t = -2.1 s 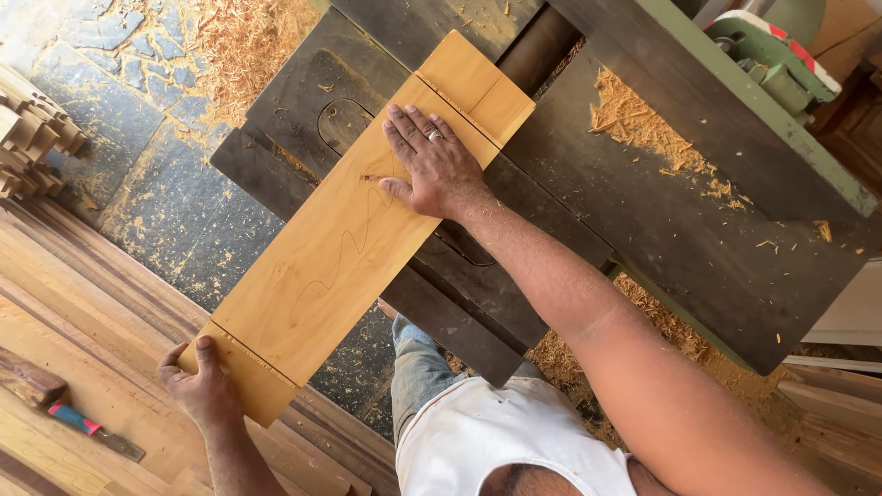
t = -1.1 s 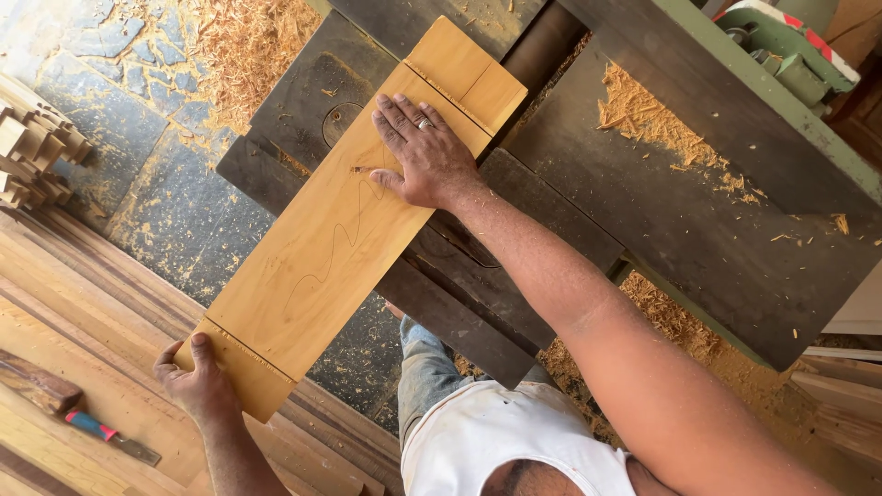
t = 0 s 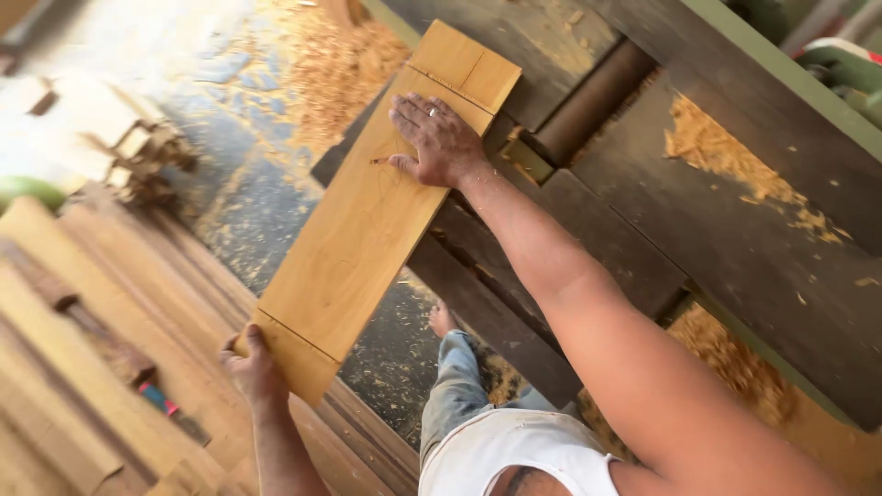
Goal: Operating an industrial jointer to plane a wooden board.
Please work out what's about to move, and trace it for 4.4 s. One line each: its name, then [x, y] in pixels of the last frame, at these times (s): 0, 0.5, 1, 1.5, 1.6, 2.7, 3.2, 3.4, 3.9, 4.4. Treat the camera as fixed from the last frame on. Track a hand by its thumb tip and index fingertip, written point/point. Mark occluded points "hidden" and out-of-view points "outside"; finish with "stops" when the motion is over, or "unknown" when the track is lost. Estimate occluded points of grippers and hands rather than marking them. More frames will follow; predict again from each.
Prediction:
yellow wooden board with tenoned ends: [375, 214] [372, 399] [376, 411] [419, 469] [427, 476] outside outside outside outside outside
left hand: [250, 327]/[240, 334] [346, 483]/outside [343, 479]/[372, 491] outside outside outside outside outside outside outside
right hand: [392, 163]/[397, 110] [356, 402]/[354, 372] [405, 401]/[435, 338] [540, 371]/[504, 348] [551, 400]/[509, 365] [620, 362]/[590, 366] [592, 324]/[566, 322] [463, 398]/[441, 368] [356, 253]/[339, 252] [339, 325]/[333, 327]

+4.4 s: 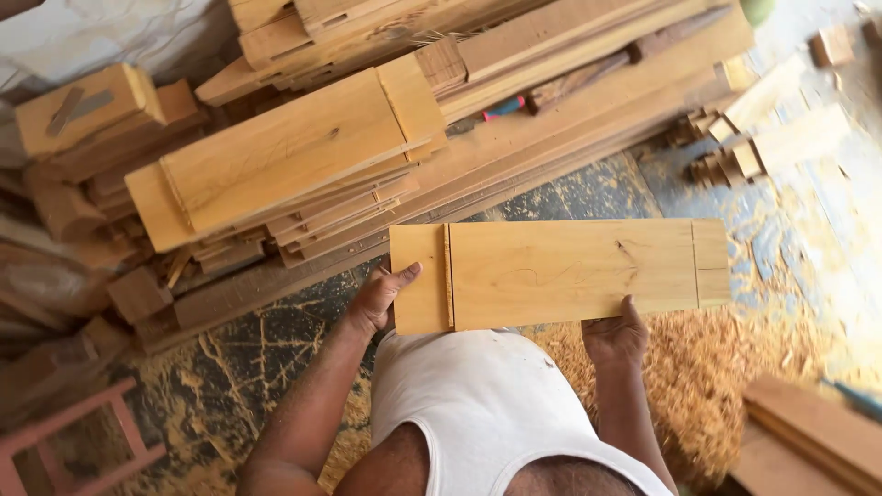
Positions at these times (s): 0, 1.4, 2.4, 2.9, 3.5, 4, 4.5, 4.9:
yellow wooden board with tenoned ends: [565, 273] [429, 21] [479, 22] [479, 22] hidden hidden hidden hidden
yellow wooden board with tenoned ends: [285, 152] [285, 152] [372, 258] [422, 280] [621, 393] [675, 462] [750, 466] [785, 446]
left hand: [419, 266]/[426, 257] [373, 435]/[366, 431] [259, 282]/[263, 290] [222, 237]/[232, 238] [510, 199]/[480, 192] [553, 261]/[520, 242] [608, 256]/[605, 229] [637, 246]/[632, 219]
right hand: [635, 296]/[621, 285] [521, 50]/[507, 59] [552, 224]/[555, 222] [609, 358]/[623, 335] outside [656, 493]/outside [701, 480]/outside [724, 462]/[774, 494]

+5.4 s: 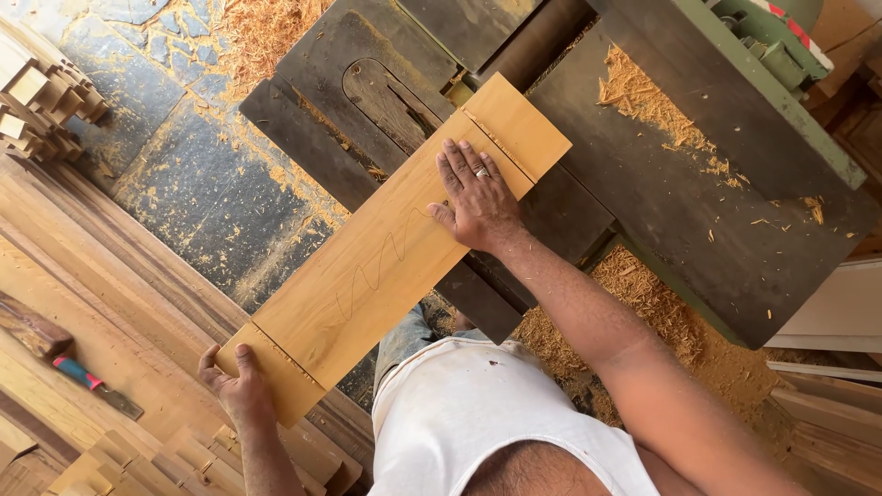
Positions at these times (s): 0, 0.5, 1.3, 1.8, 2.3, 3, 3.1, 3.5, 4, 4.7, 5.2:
yellow wooden board with tenoned ends: [393, 248] [380, 236] [363, 219] [360, 213] [359, 207] [359, 290] [360, 295] [367, 331] [423, 383] [473, 322] [474, 317]
left hand: [242, 346]/[214, 346] [230, 337]/[204, 338] [214, 329]/[188, 331] [210, 322]/[184, 323] [207, 317]/[182, 319] [116, 389]/[157, 359] [115, 372]/[157, 349] [147, 367]/[127, 342] [153, 424]/[189, 392] [322, 393]/[295, 395] [316, 386]/[288, 384]
right hand: [431, 207]/[445, 152] [419, 189]/[430, 134] [397, 170]/[407, 113] [394, 164]/[404, 106] [391, 152]/[399, 94] [553, 222]/[573, 191] [559, 232]/[566, 207] [573, 291]/[575, 270] [642, 358]/[640, 341] [514, 289]/[528, 236] [524, 296]/[534, 243]

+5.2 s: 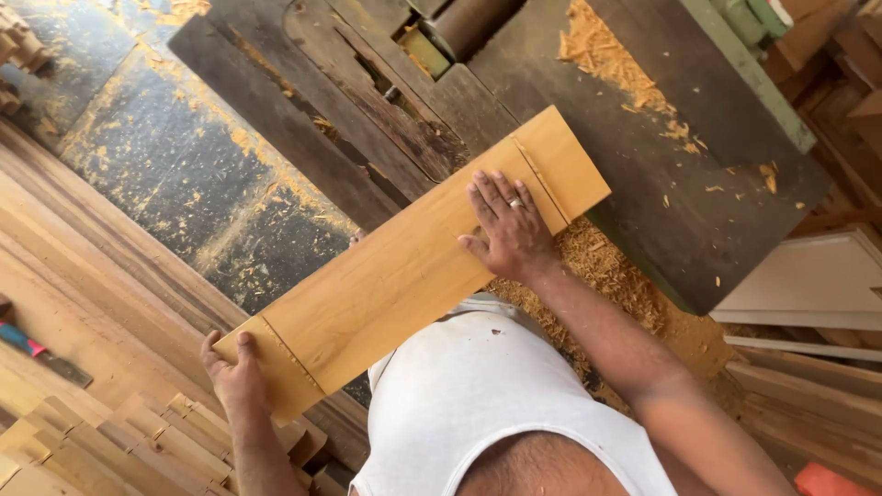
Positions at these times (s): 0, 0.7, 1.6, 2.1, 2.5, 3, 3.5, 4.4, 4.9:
yellow wooden board with tenoned ends: [413, 265] [427, 241] [391, 234] [359, 210] [347, 197] [334, 182] [322, 167] [315, 151] [306, 168]
left hand: [245, 336]/[216, 335] [261, 327]/[235, 324] [229, 330]/[198, 332] [188, 306]/[172, 314] [170, 294]/[154, 302] [158, 285]/[144, 294] [146, 274]/[134, 282] [139, 256]/[125, 266] [145, 288]/[128, 303]
right hand: [463, 242]/[475, 186] [469, 229]/[479, 175] [426, 203]/[434, 140] [393, 178]/[401, 112] [378, 162]/[389, 97] [364, 145]/[371, 77] [350, 125]/[354, 54] [341, 110]/[346, 37] [326, 117]/[323, 48]

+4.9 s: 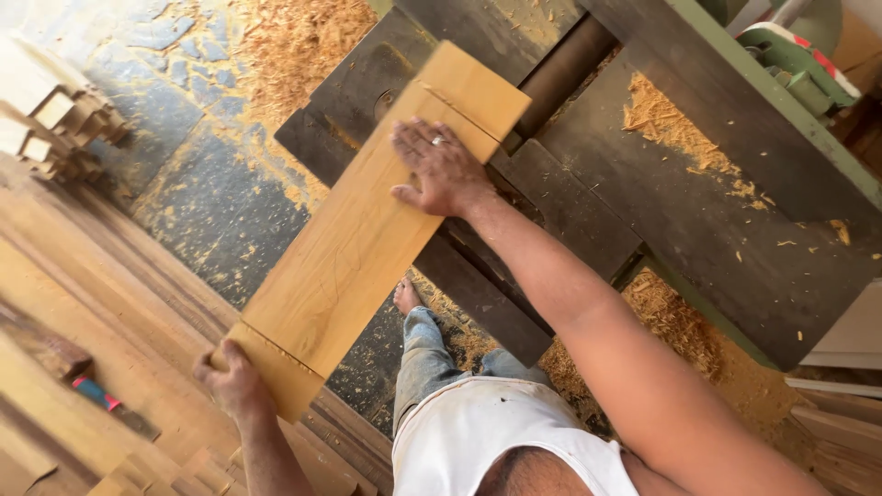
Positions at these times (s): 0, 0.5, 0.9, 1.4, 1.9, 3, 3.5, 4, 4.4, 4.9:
yellow wooden board with tenoned ends: [372, 231] [381, 332] [385, 377] [385, 378] [414, 411] [430, 295] [420, 272] [420, 283] [420, 266] [417, 261]
left hand: [228, 340]/[210, 353] [198, 486]/[229, 469] outside/[207, 479] outside/[189, 478] [149, 453]/[191, 426] unknown
right hand: [395, 190]/[394, 131] [416, 325]/[411, 273] [539, 294]/[549, 268] [539, 299]/[531, 282] [631, 376]/[624, 361] [486, 268]/[496, 215] [470, 252]/[479, 199] [457, 242]/[468, 189] [447, 232]/[456, 178] [443, 229]/[452, 174]

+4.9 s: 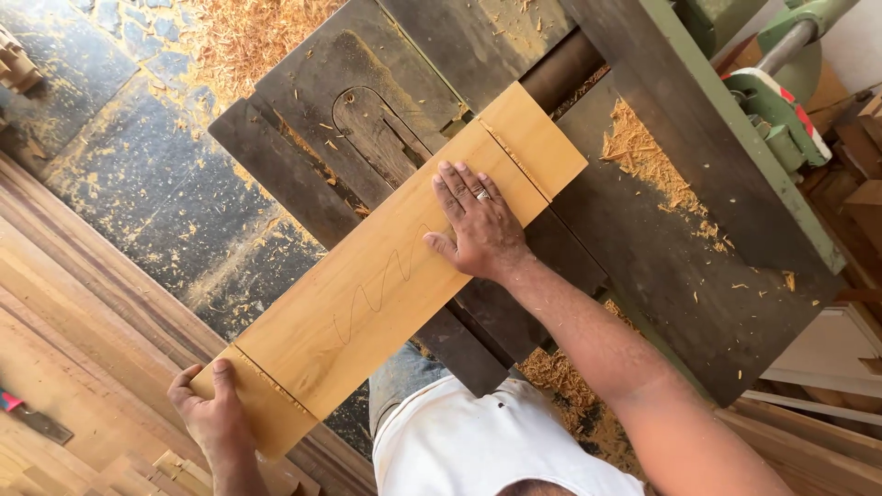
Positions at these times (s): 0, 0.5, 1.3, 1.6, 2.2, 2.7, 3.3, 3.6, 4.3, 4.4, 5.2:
yellow wooden board with tenoned ends: [393, 271] [393, 259] [392, 225] [391, 218] [387, 213] [340, 252] [375, 414] [380, 411] [399, 419] [406, 424] [461, 470]
left hand: [220, 359]/[196, 369] [215, 353]/[191, 361] [209, 328]/[187, 338] [208, 324]/[185, 333] [202, 317]/[174, 329] [189, 389]/[167, 400] outside outside outside outside outside
right hand: [426, 237]/[440, 175] [424, 228]/[438, 164] [422, 195]/[434, 130] [422, 191]/[434, 125] [418, 184]/[429, 118] [360, 211]/[359, 145] [348, 479]/[375, 456] [362, 487]/[377, 474] [536, 360]/[524, 333] [549, 366]/[537, 342] [643, 458]/[611, 416]

